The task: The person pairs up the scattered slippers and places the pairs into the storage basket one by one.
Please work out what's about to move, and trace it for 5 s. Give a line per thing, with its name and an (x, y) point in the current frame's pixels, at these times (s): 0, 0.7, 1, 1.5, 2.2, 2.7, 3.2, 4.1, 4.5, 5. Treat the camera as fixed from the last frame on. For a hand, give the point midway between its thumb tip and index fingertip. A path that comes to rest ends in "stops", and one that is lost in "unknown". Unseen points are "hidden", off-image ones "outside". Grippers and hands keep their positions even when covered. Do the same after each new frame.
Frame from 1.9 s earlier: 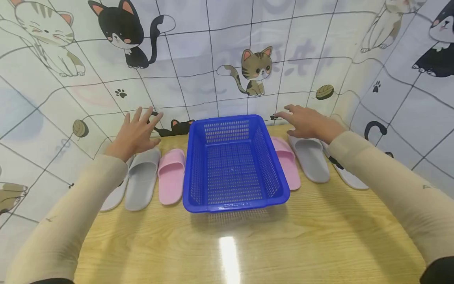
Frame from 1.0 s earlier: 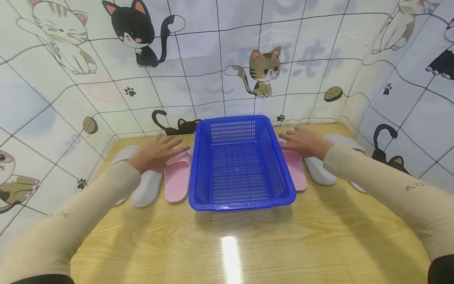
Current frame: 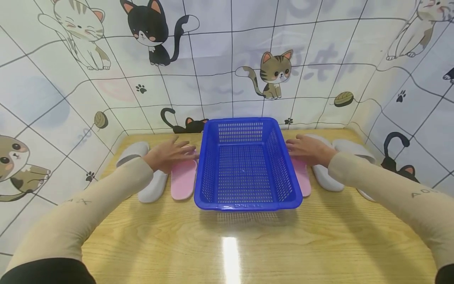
pink slipper: (184, 173) (184, 170) (184, 167) (182, 160) (176, 150) (175, 133) (187, 126) (200, 126) (207, 131) (211, 138)
pink slipper: (301, 170) (298, 165) (299, 162) (301, 160) (315, 142) (314, 132) (301, 128) (278, 129) (279, 131) (282, 135)
left hand: (189, 163) (188, 162) (187, 157) (184, 150) (177, 139) (171, 126) (178, 120) (189, 126) (195, 131) (198, 139)
right hand: (294, 155) (293, 150) (294, 146) (299, 144) (318, 126) (318, 121) (308, 121) (296, 124) (298, 129) (299, 134)

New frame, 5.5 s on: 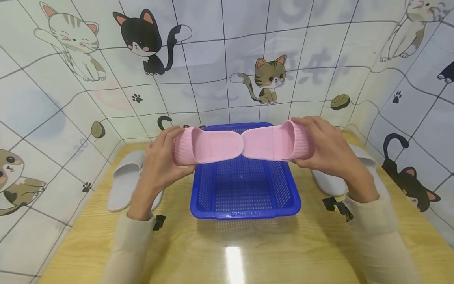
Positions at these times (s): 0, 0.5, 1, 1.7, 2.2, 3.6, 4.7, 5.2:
pink slipper: (207, 147) (208, 147) (208, 147) (210, 147) (211, 147) (214, 148) (217, 150) (218, 149)
pink slipper: (278, 142) (277, 142) (277, 142) (274, 143) (274, 144) (271, 146) stops
left hand: (193, 149) (194, 149) (194, 149) (196, 149) (197, 149) (199, 150) (203, 152) (203, 151)
right hand: (296, 141) (295, 141) (294, 141) (291, 142) (289, 143) (287, 145) stops

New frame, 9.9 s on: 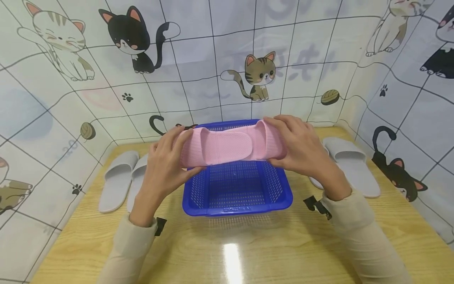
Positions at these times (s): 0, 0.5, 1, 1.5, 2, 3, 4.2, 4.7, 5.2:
left hand: (201, 151) (202, 152) (204, 151) (205, 152) (206, 152) (206, 154) (207, 153) stops

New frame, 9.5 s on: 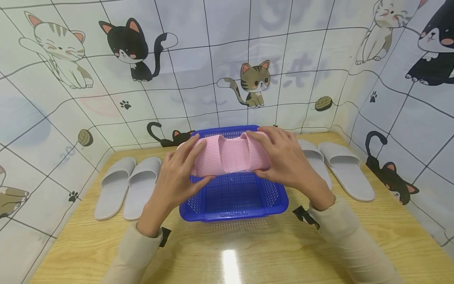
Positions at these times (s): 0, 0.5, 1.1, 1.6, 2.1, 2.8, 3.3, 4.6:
pink slipper: (221, 155) (221, 156) (220, 156) (221, 156) (221, 156) (223, 158) (223, 158) (229, 149)
pink slipper: (253, 152) (252, 152) (251, 153) (252, 153) (252, 153) (246, 157) stops
left hand: (212, 161) (212, 161) (212, 161) (213, 162) (212, 161) (217, 164) (219, 164) (183, 144)

